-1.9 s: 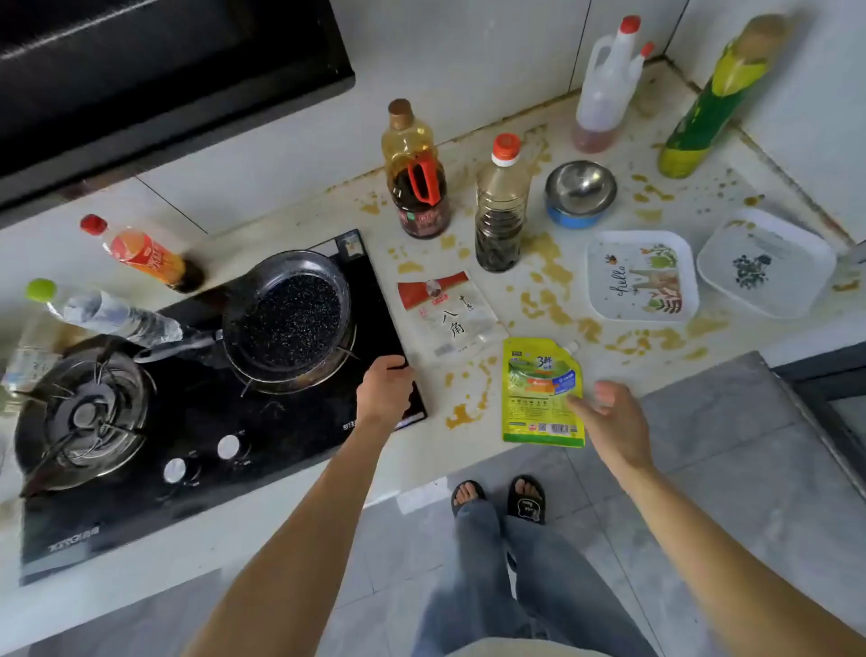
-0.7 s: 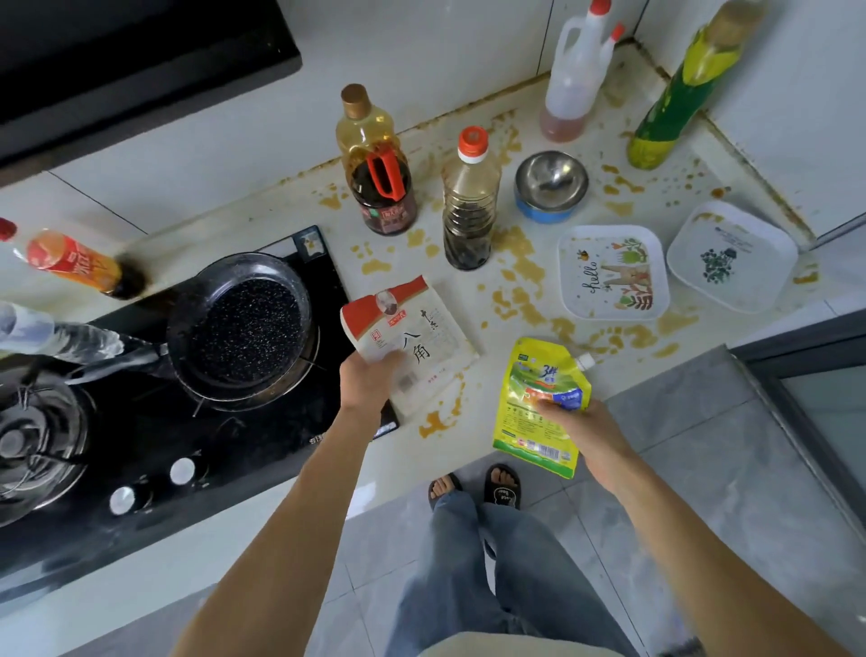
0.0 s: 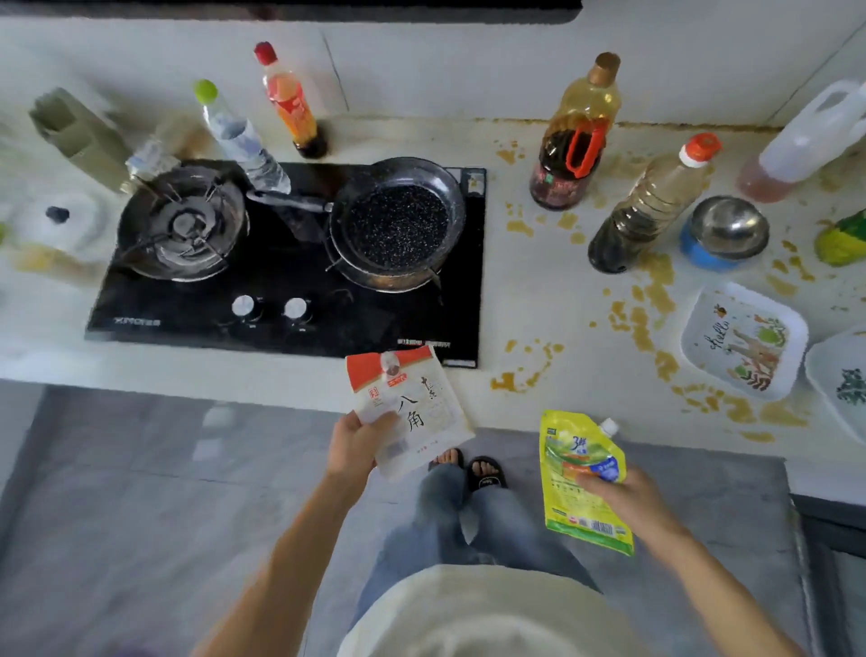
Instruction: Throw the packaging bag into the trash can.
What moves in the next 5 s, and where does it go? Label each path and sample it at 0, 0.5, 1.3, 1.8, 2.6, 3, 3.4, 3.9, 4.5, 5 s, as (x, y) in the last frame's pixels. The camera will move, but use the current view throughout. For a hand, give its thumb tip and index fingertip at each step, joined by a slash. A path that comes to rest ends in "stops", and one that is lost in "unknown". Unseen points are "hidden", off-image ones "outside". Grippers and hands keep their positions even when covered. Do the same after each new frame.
white and red spice bag: (409, 409) (304, 645) outside outside outside outside outside outside outside outside
yellow-green spouted pouch: (585, 481) (453, 463) (290, 503) (107, 531) outside outside outside outside outside outside
left hand: (395, 420)/(397, 410) outside/(303, 656) outside outside outside outside outside outside outside outside
right hand: (574, 480)/(571, 473) (437, 476)/(443, 470) (272, 526)/(277, 526) (74, 563)/(79, 559) outside outside outside outside outside outside

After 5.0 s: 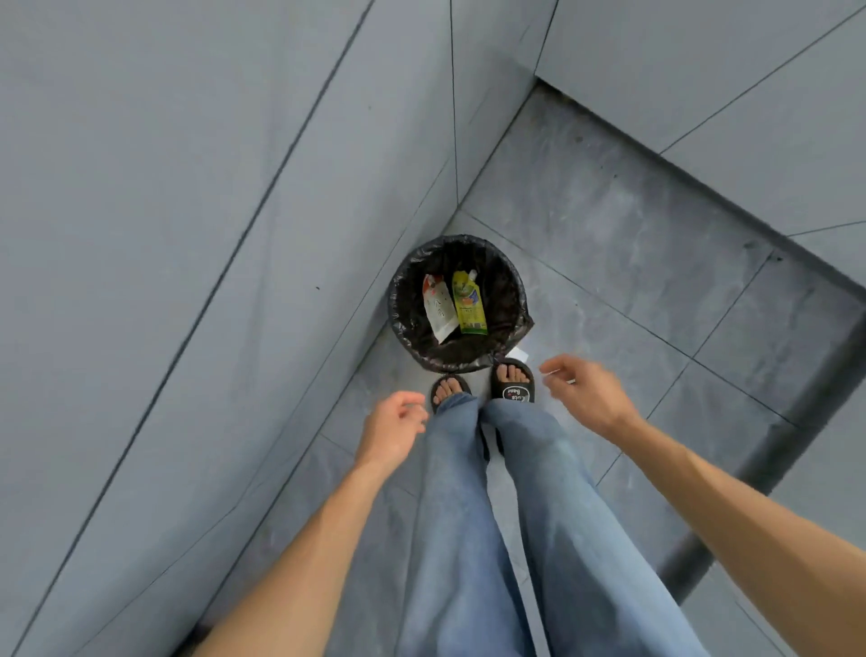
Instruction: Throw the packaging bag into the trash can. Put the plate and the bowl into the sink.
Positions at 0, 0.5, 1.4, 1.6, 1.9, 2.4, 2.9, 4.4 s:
left hand: (417, 414)/(426, 405) (384, 531)/(395, 520) outside outside outside outside outside outside
right hand: (550, 378)/(539, 374) (756, 590)/(729, 566) outside outside outside outside outside outside

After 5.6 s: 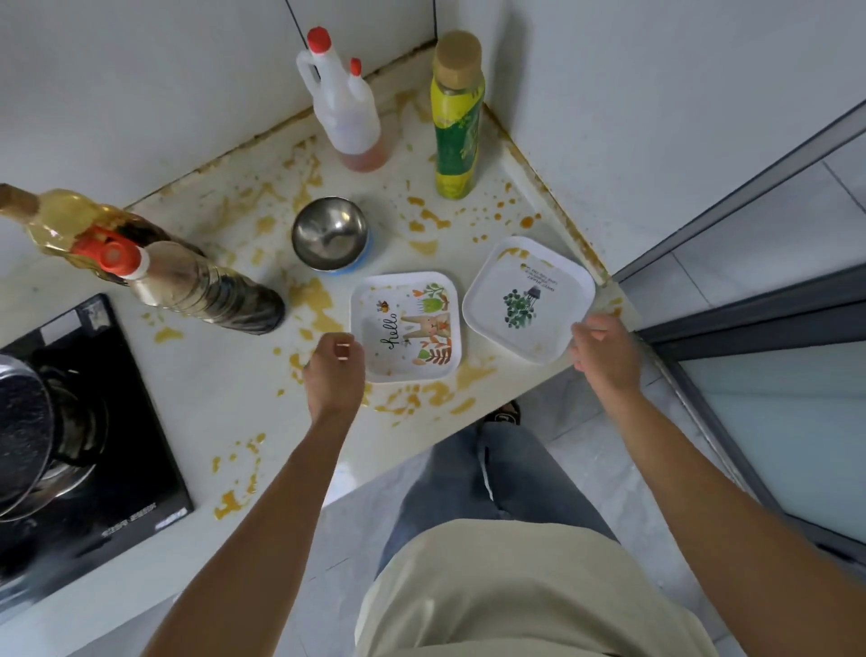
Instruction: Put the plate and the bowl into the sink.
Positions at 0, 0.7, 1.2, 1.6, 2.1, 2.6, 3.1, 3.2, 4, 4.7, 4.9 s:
square white 'hello' rabbit plate: (405, 326) (398, 321) (457, 299) (493, 313) (504, 324) (532, 331) (535, 349) (532, 354) (398, 500) (305, 641) (254, 654)
square white plate with green plant print: (528, 299) (533, 300) (545, 310) hidden hidden hidden hidden hidden hidden hidden hidden
steel bowl with blue outside: (330, 234) (330, 234) (330, 234) (330, 234) (330, 234) (330, 237) (364, 342) (359, 373) outside outside outside
left hand: (350, 345)/(353, 339) (342, 324)/(341, 326) (392, 295)/(394, 296) (429, 305)/(429, 311) (355, 293)/(357, 295) (347, 262)/(344, 267) (365, 371)/(363, 362) (361, 401)/(359, 389) outside outside outside
right hand: (577, 328)/(577, 332) (583, 310)/(583, 316) (563, 288)/(559, 306) (523, 304)/(535, 301) (549, 316)/(540, 310) (575, 328)/(567, 317) (579, 345)/(571, 336) (576, 348)/(567, 340) (404, 460)/(394, 460) (292, 615)/(292, 613) (237, 631)/(244, 628)

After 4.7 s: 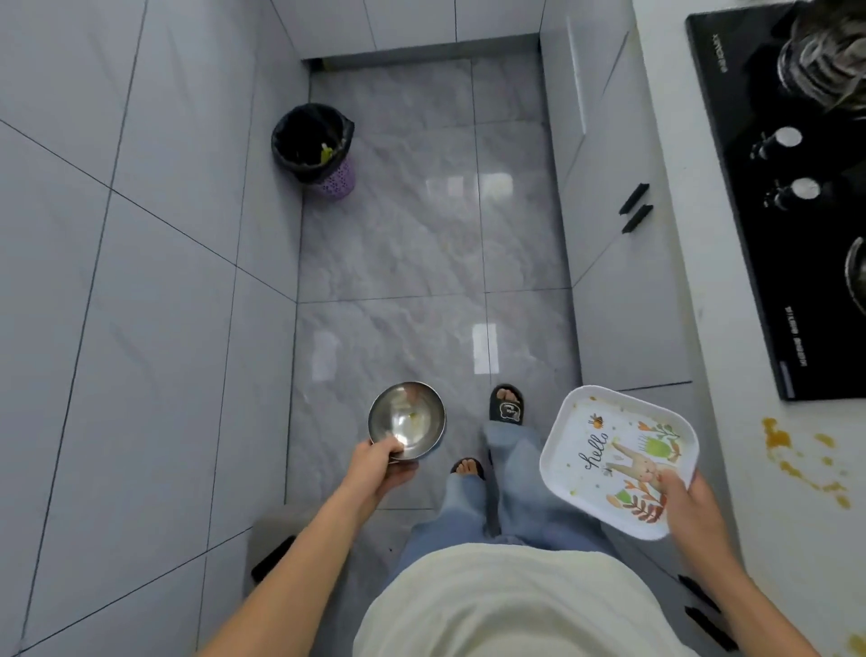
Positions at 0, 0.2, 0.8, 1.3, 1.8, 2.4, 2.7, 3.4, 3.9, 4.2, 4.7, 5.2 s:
square white 'hello' rabbit plate: (618, 461) (621, 404) (523, 196) (520, 125) (506, 24) outside outside outside outside outside outside outside
steel bowl with blue outside: (406, 420) (416, 344) (357, 289) (356, 120) (353, 35) outside outside outside outside outside outside outside
left hand: (400, 449)/(401, 448) (407, 376)/(408, 372) (355, 322)/(357, 327) (352, 158)/(354, 159) (348, 73)/(351, 77) (319, 7)/(322, 14) outside outside outside outside outside outside
right hand: (664, 475)/(655, 465) (665, 413)/(651, 408) (560, 188)/(551, 191) (553, 116)/(547, 118) (534, 15)/(529, 18) outside outside outside outside outside outside outside

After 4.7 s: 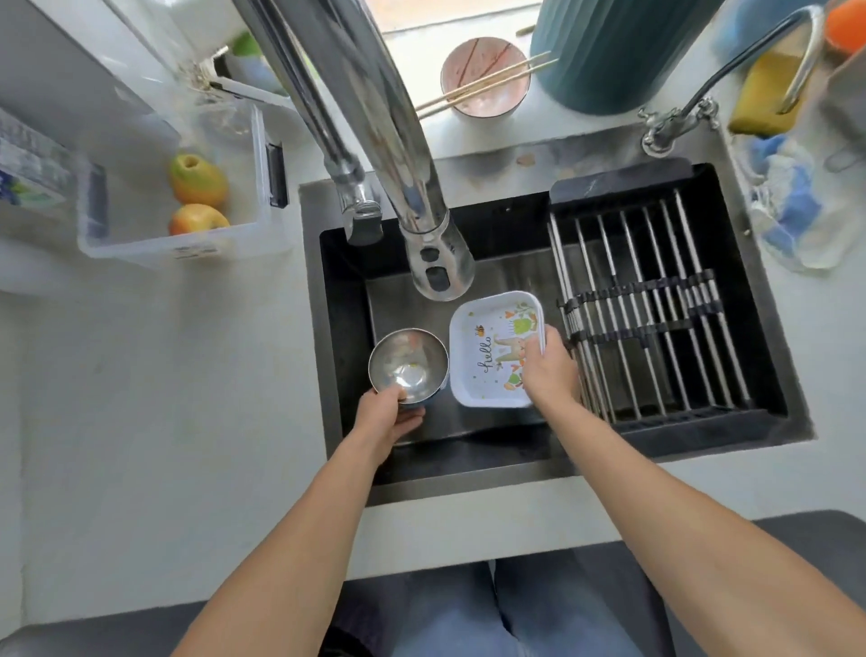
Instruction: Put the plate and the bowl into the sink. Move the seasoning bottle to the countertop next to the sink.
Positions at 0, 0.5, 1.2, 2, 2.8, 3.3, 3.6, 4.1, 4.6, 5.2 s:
left hand: (402, 395)/(403, 390) (416, 382)/(412, 378) (399, 397)/(405, 398) (437, 559)/(435, 579) outside outside outside outside outside outside
right hand: (537, 336)/(527, 333) (543, 345)/(540, 348) (524, 388)/(520, 369) (671, 619)/(651, 605) outside outside outside outside outside outside

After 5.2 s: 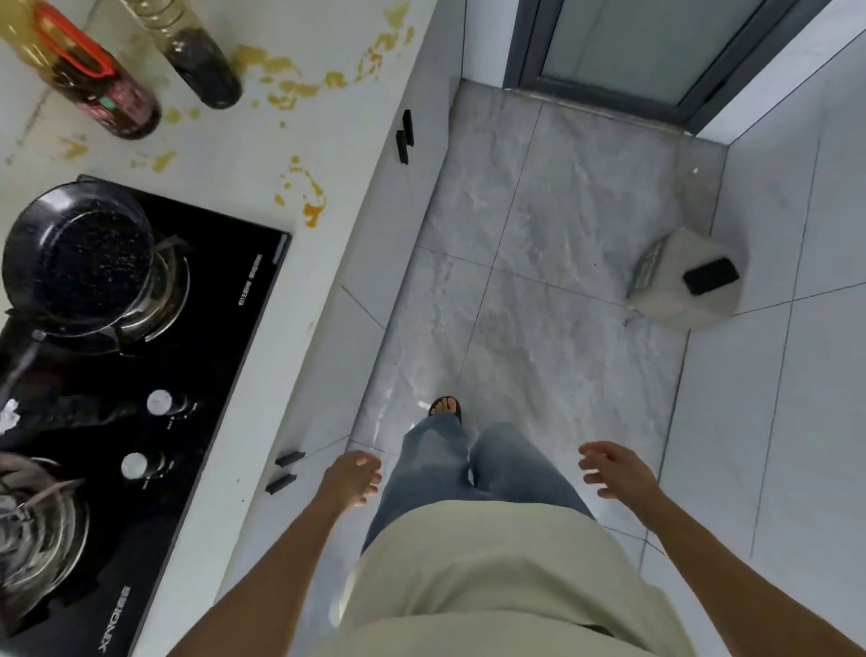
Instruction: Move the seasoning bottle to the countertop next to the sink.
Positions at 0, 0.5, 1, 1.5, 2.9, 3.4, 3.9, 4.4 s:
gold-capped bottle with red handle: (78, 65) (78, 65) (78, 65) (78, 65) (78, 65) (62, 68) (108, 69) (229, 178)
red-capped ribbed bottle of dark sauce: (183, 43) (183, 43) (183, 43) (183, 43) (185, 47) (181, 44) (209, 27) (320, 53)
left hand: (378, 468)/(377, 475) (419, 309)/(419, 319) (422, 352)/(425, 357) (368, 283)/(377, 280) (134, 71)/(53, 104) (134, 69)/(73, 91) (190, 71)/(115, 85) (291, 152)/(238, 204)
right hand: (590, 459)/(582, 460) (627, 340)/(621, 347) (522, 171)/(516, 178) (492, 152)/(490, 159) (186, 73)/(161, 18) (186, 71)/(171, 35) (216, 40)/(199, 12) (336, 61)/(314, 39)

